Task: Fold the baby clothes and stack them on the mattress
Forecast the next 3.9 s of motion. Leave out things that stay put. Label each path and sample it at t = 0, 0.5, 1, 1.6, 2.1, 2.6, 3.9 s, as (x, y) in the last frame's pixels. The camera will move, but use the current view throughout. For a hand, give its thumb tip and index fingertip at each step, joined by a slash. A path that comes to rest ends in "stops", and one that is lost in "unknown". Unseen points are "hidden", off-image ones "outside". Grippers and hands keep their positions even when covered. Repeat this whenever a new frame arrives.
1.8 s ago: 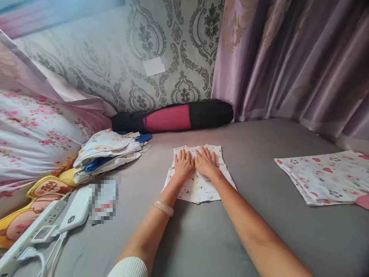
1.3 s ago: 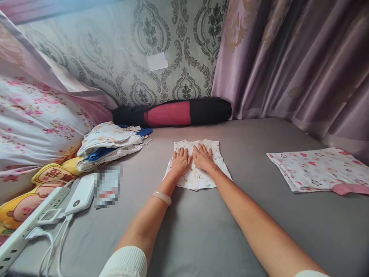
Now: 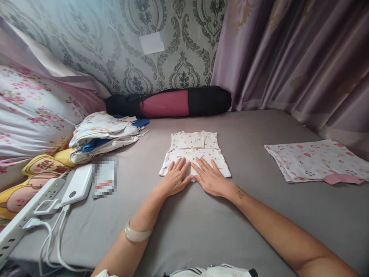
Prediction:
white baby top with small print: (195, 154) (195, 156) (194, 155) (195, 156) (195, 155) (195, 155) (197, 147)
left hand: (193, 177)/(191, 163) (166, 155)/(166, 156) (168, 154)/(168, 157) (169, 161)/(168, 154) (168, 171)/(171, 160) (171, 166)/(172, 166) (174, 142)/(176, 141)
right hand: (195, 176)/(191, 164) (223, 150)/(222, 152) (221, 150)/(221, 150) (219, 158)/(220, 156) (228, 170)/(219, 165) (224, 162)/(221, 167) (217, 139)/(214, 139)

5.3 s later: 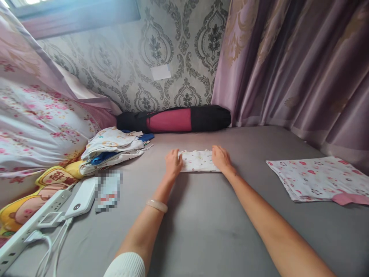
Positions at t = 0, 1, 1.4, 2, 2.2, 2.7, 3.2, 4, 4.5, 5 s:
left hand: (180, 155)/(180, 151) (189, 160)/(187, 155) (183, 160)/(178, 155) (182, 157)/(177, 152) (187, 159)/(182, 154) (188, 159)/(185, 153) unknown
right hand: (215, 151)/(211, 149) (201, 161)/(201, 153) (208, 159)/(210, 152) (211, 157)/(213, 150) (206, 159)/(207, 152) (204, 159)/(205, 152) unknown

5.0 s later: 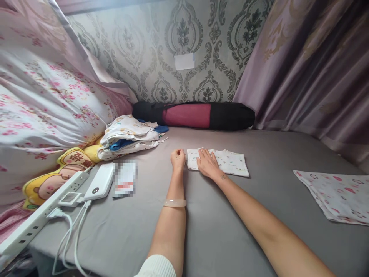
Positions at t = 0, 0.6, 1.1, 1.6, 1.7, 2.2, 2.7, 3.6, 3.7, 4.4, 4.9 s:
left hand: (183, 150)/(185, 151) (182, 149)/(182, 150) (183, 148)/(181, 150) (180, 148)/(179, 150) (181, 148)/(179, 150) (182, 149)/(181, 150) (184, 148)/(182, 150) (213, 161)/(213, 157) (212, 161)/(212, 157) (206, 158)/(201, 151) (201, 154)/(200, 152)
right hand: (199, 158)/(200, 151) (194, 158)/(195, 150) (190, 157)/(192, 150) (185, 158)/(187, 152) (186, 157)/(187, 151) (202, 159)/(201, 151) (204, 157)/(203, 150) (221, 158)/(221, 152) (221, 159)/(222, 152) (229, 158)/(232, 152) (234, 156)/(230, 155)

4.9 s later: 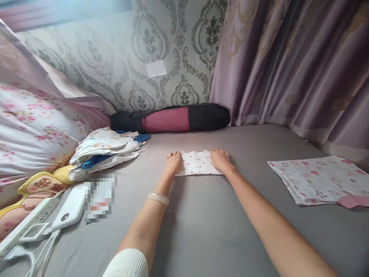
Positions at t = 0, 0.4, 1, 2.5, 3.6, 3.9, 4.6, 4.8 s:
white baby top with small print: (198, 163) (197, 164) (196, 161) (195, 172) stops
left hand: (181, 158)/(181, 156) (177, 158)/(178, 156) (173, 153)/(175, 152) (170, 182)/(174, 181) (194, 167)/(189, 159) (189, 166)/(184, 159) (180, 165)/(177, 158) (183, 163)/(180, 156)
right hand: (212, 156)/(210, 155) (213, 155)/(212, 153) (217, 151)/(213, 150) (227, 178)/(217, 176) (199, 167)/(200, 158) (203, 165)/(206, 157) (213, 163)/(216, 156) (208, 162)/(210, 154)

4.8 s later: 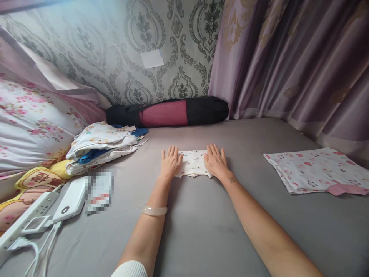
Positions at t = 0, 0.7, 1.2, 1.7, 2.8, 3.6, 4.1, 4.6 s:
left hand: (182, 156)/(178, 150) (188, 158)/(185, 151) (191, 161)/(188, 154) (175, 153)/(178, 149) (162, 151)/(164, 149) (157, 151)/(158, 148) (174, 152)/(176, 147) (181, 159)/(185, 152)
right hand: (207, 155)/(208, 147) (201, 157)/(202, 149) (199, 159)/(199, 151) (188, 159)/(189, 152) (172, 159)/(176, 151) (165, 160)/(169, 152) (179, 158)/(181, 150) (185, 160)/(185, 152)

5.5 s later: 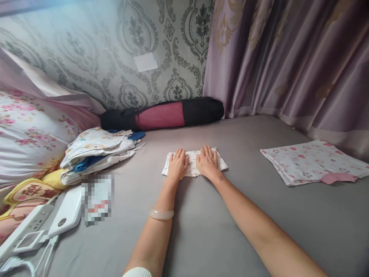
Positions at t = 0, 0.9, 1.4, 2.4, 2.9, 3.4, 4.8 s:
white baby top with small print: (194, 162) (194, 164) (195, 164) (204, 162) (262, 156) (321, 158) (310, 163)
left hand: (188, 159)/(188, 152) (170, 155)/(170, 152) (169, 160)/(166, 164) unknown
right hand: (198, 155)/(202, 148) (216, 149)/(215, 150) (215, 155)/(222, 160) (226, 157)/(229, 157) (278, 146)/(279, 148) (340, 143)/(343, 146) (339, 152)/(335, 151)

